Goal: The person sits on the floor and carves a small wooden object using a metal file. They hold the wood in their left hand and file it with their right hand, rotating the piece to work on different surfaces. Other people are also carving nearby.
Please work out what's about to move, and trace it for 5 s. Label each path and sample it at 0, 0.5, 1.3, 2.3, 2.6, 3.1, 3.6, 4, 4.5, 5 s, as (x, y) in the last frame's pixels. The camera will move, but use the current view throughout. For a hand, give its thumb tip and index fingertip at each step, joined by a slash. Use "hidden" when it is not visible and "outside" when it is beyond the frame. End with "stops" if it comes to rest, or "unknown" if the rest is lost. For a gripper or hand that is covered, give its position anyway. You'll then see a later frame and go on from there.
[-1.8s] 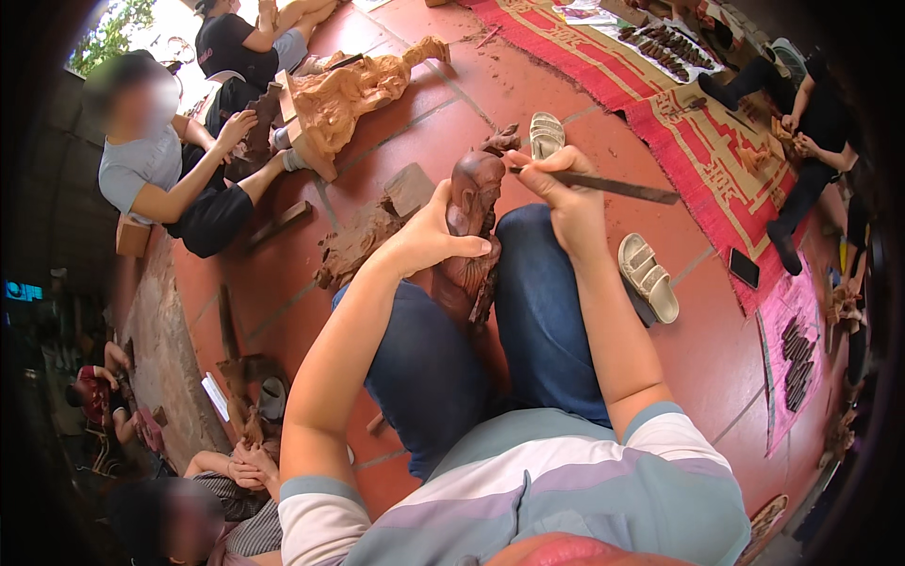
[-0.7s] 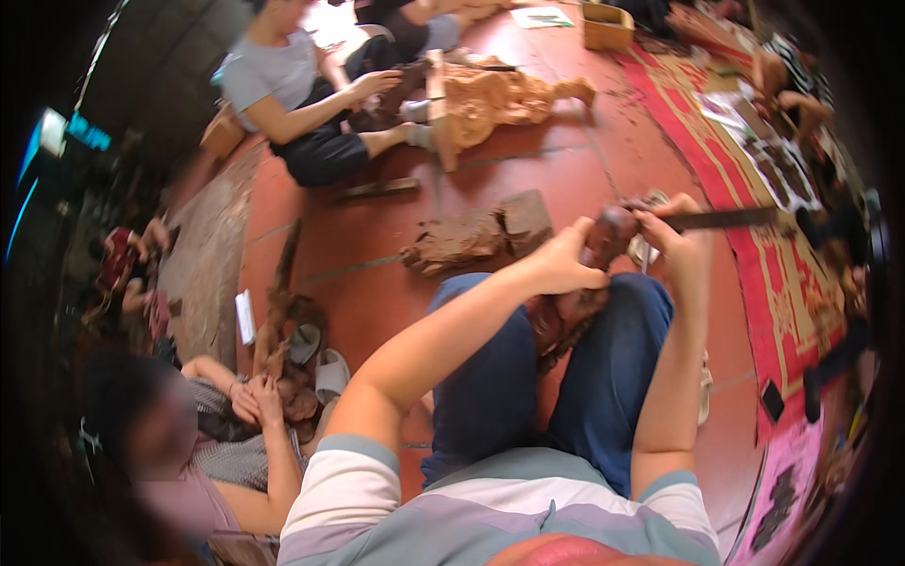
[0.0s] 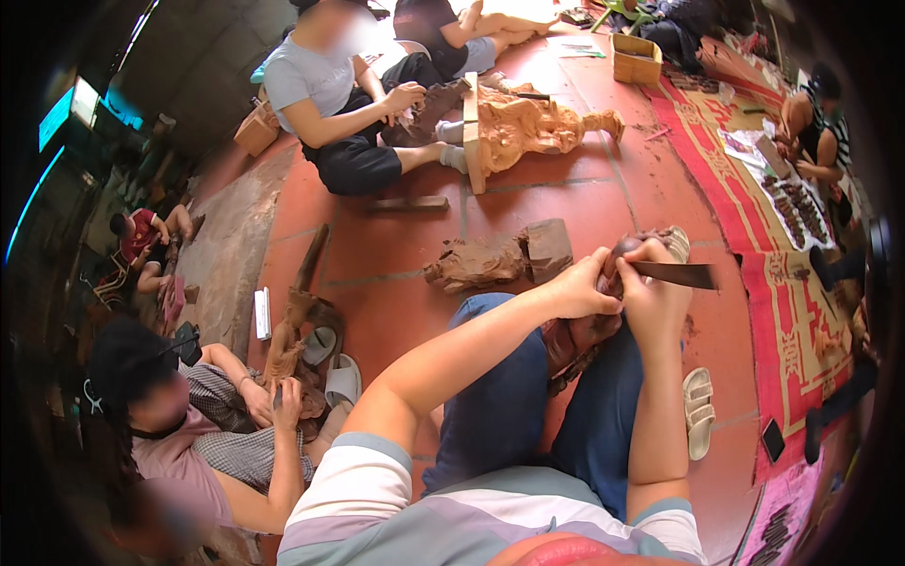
long flat metal file: (667, 272) (704, 251) (683, 246) (719, 246) (716, 258) (710, 262) (697, 262) (673, 279) (735, 290) (664, 318)
right hand: (634, 256)/(643, 257) (637, 250)/(649, 251) (635, 255)/(642, 254) (653, 241)/(660, 243) (650, 247)/(657, 249) (643, 250)/(650, 253) (631, 259)/(640, 257) (631, 258)/(641, 259) (680, 256)/(686, 263) (631, 274)/(638, 272)

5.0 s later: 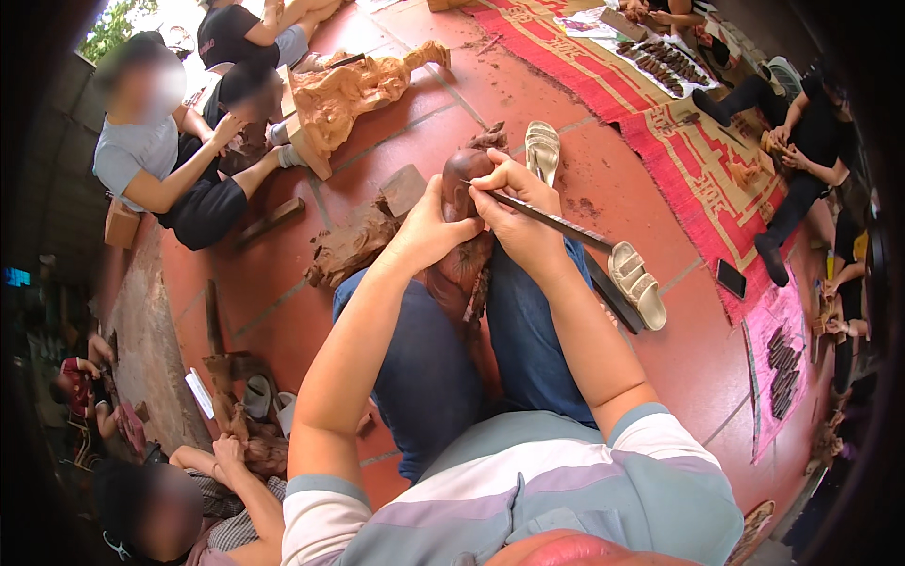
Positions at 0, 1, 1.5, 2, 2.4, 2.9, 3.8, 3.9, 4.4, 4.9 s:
long flat metal file: (542, 216) (570, 166) (564, 187) (538, 176) (541, 144) (550, 144) (558, 122) (548, 118) (553, 135) (570, 135)
right hand: (483, 188)/(490, 183) (505, 172)/(514, 167) (495, 184)/(507, 179) (471, 179)/(482, 176) (475, 168)/(490, 166) (480, 158)/(493, 153) (485, 148)/(495, 143) (482, 151)/(494, 149) (480, 161)/(495, 159) (491, 156)/(503, 157)

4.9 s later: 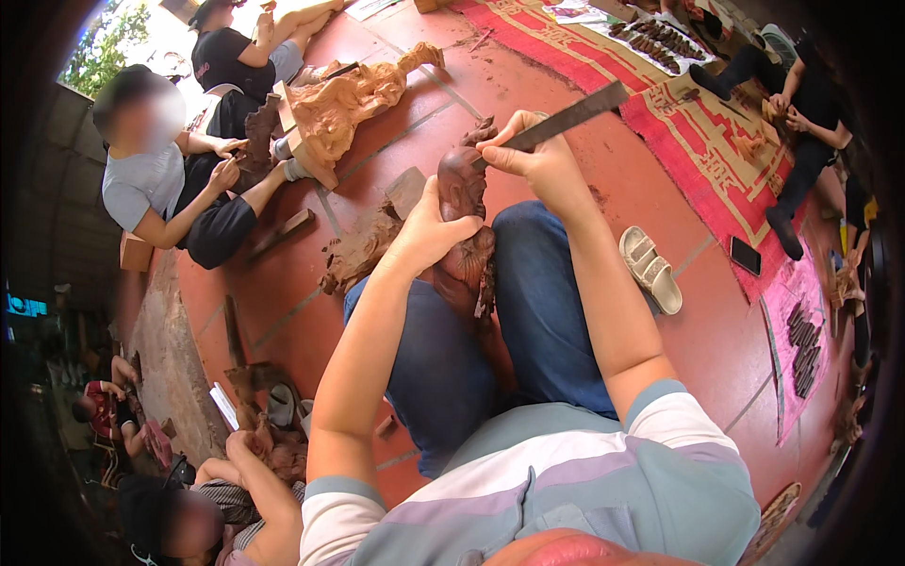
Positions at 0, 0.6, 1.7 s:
long flat metal file: (557, 123) (549, 143) (548, 143)

